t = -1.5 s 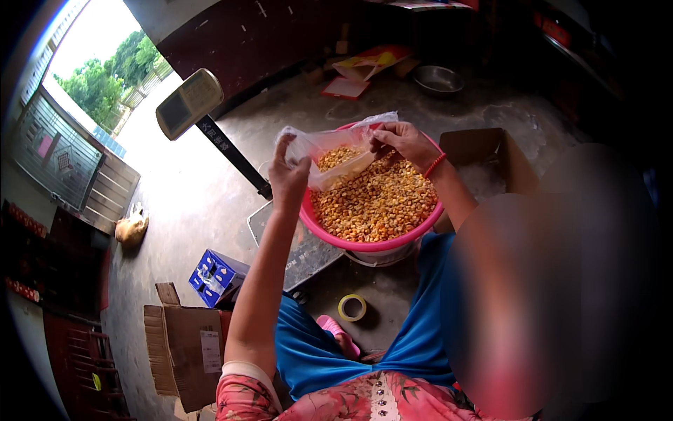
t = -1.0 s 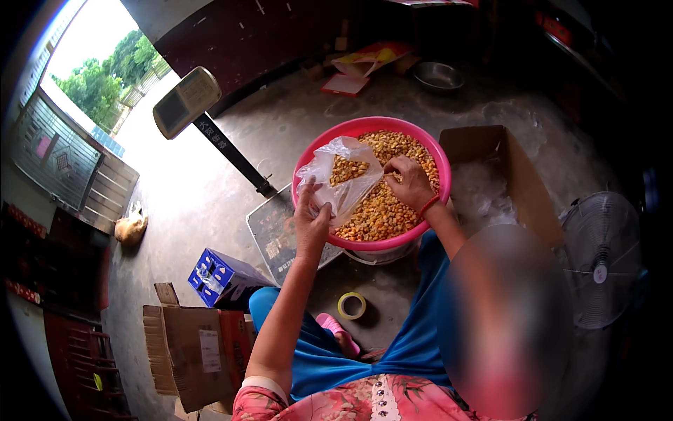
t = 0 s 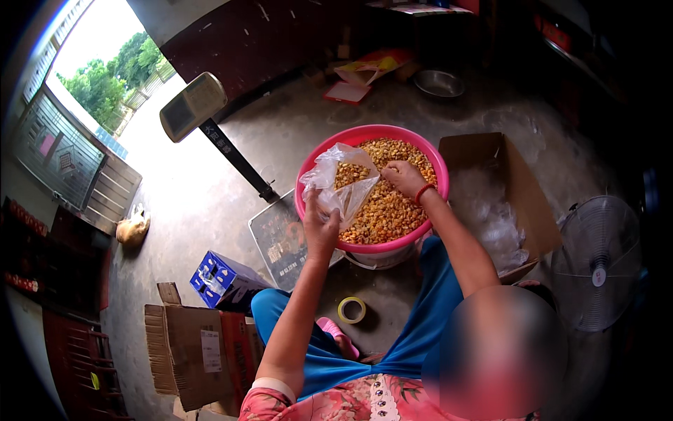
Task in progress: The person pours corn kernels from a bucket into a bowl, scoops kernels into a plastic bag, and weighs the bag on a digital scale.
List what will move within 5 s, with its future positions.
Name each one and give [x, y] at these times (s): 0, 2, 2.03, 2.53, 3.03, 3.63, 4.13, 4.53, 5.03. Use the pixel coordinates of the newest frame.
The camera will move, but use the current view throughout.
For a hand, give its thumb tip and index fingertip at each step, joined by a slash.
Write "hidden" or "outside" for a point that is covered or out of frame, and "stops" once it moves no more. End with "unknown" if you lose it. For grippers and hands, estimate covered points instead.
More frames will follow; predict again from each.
clear plastic bag with corn kernels: [342, 180] [231, 219] [230, 222] [274, 245] [289, 256] [291, 249] [286, 249] [291, 255] [297, 252]
left hand: [334, 210]/[313, 186] [185, 208]/[174, 188] [186, 213]/[176, 194] [250, 252]/[246, 236] [266, 269]/[274, 262] [270, 257]/[276, 247] [271, 257]/[274, 248] [273, 264]/[277, 253] [277, 266]/[283, 256]
right hand: [381, 172]/[383, 177] [245, 180]/[236, 174] [244, 188]/[236, 183] [292, 239]/[289, 232] [297, 235]/[294, 237] [305, 259]/[304, 263] [319, 274]/[311, 276] [315, 269]/[308, 267] [324, 248]/[320, 233]

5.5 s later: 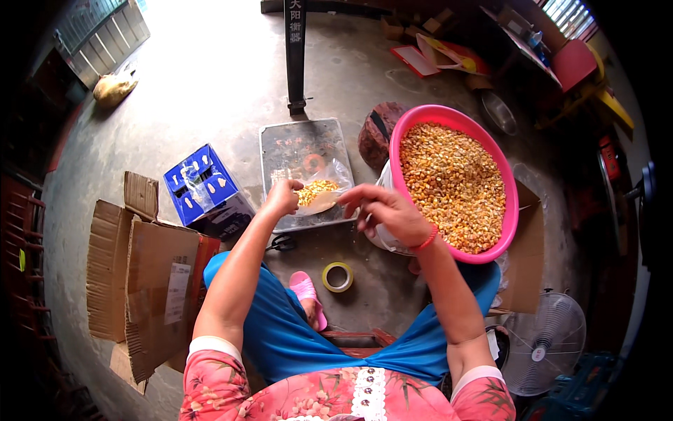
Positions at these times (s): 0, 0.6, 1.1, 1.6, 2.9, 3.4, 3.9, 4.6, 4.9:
left hand: [293, 197]/[302, 188] [300, 196]/[305, 189] [301, 194]/[306, 188] [295, 200]/[304, 179] [289, 187]/[287, 168] [291, 186]/[280, 170] [293, 200]/[292, 186] [315, 168]/[314, 158] [308, 177]/[313, 166]
right hand: [369, 211]/[343, 203] [410, 177]/[413, 169] [442, 149]/[437, 151] [452, 132]/[444, 137] [338, 198]/[332, 199] [356, 287]/[352, 282] [369, 296]/[365, 294] [349, 232]/[344, 227] [328, 173]/[323, 156]

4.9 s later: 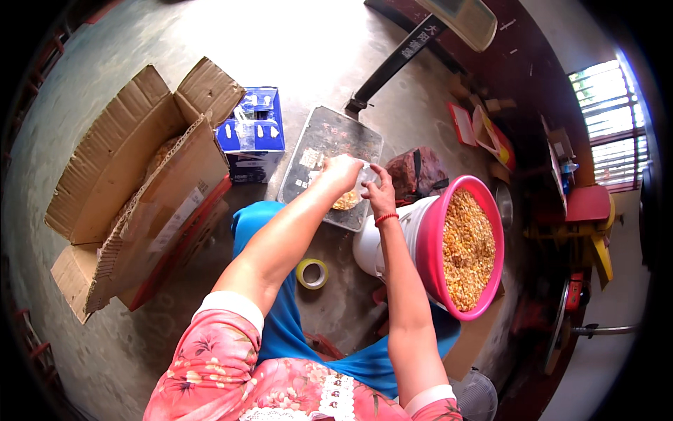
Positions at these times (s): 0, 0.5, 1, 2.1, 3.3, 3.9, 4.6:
left hand: [348, 175]/[357, 168] [369, 163]/[363, 160] [370, 179]/[361, 180] [361, 180]/[365, 178] [364, 186]/[361, 191] [353, 196]/[356, 190] [362, 188]/[362, 184]
right hand: [367, 182]/[371, 165] [359, 204]/[358, 189] [361, 196]/[357, 183] [388, 198]/[386, 193] [368, 193]/[368, 195] [359, 204]/[359, 184] [360, 196]/[361, 191]

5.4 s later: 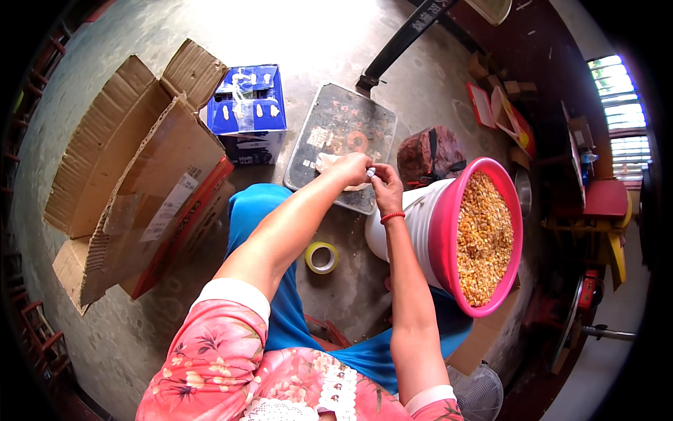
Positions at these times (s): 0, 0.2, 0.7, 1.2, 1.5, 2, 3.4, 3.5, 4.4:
clear plastic bag with corn kernels: [356, 182] [356, 182] [351, 173] [347, 177] [382, 146] [82, 102] [115, 129] [117, 123] hidden
left hand: [367, 181]/[368, 171] [370, 179]/[366, 175] [374, 161]/[374, 159] [364, 154]/[368, 153] [380, 62]/[392, 69] unknown
right hand: [371, 176]/[372, 167] [375, 186]/[375, 172] [369, 303]/[367, 297] [363, 284]/[360, 276] [360, 281]/[356, 273] [362, 279]/[360, 272] [362, 285]/[357, 277] stops

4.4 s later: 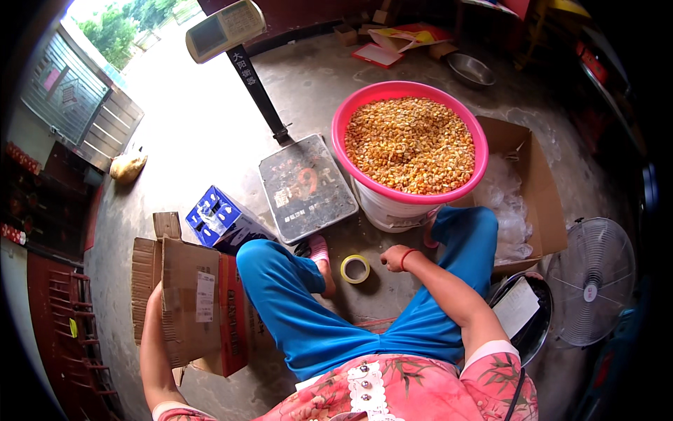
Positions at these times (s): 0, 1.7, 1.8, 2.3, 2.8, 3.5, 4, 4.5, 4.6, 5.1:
empty clear plastic bag: hidden hidden hidden hidden hidden [512, 216] [507, 124] [389, 143] [390, 140] [378, 141]
left hand: [175, 284]/[178, 279] [204, 221]/[209, 211] [247, 221]/[252, 214] [296, 224]/[300, 220] [302, 221]/[304, 218] [303, 219]/[306, 215] [300, 212]/[299, 194] [338, 167]/[308, 133] [348, 175]/[335, 144] [320, 153]/[322, 165]
right hand: [390, 266]/[384, 263] [407, 243]/[405, 242] [443, 225]/[439, 228] [483, 236]/[482, 232] [464, 256]/[468, 257] [525, 218]/[526, 215] [527, 148]/[527, 135] [398, 179]/[389, 176] [407, 178]/[400, 174] [426, 177]/[421, 177]

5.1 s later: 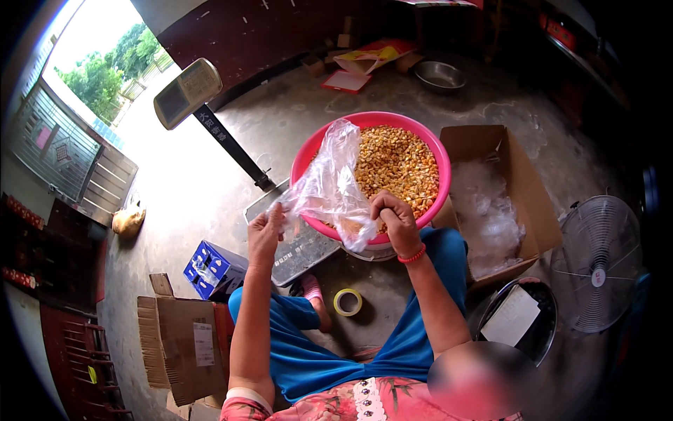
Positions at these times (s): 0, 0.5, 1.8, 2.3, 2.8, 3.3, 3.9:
empty clear plastic bag: [330, 187] [312, 203] [315, 210] [358, 208] [328, 169] [341, 153] [335, 155]
left hand: [280, 208]/[286, 217] [259, 201]/[266, 209] [235, 200]/[244, 206] [308, 215]/[307, 214] [268, 174]/[275, 162] [305, 159]/[315, 167] [302, 169]/[302, 157]
right hand: [382, 214]/[376, 216] [353, 217]/[367, 221] [353, 238]/[348, 215] [403, 192]/[389, 181] [382, 152]/[372, 148] [366, 129]/[367, 112] [338, 146]/[341, 146]

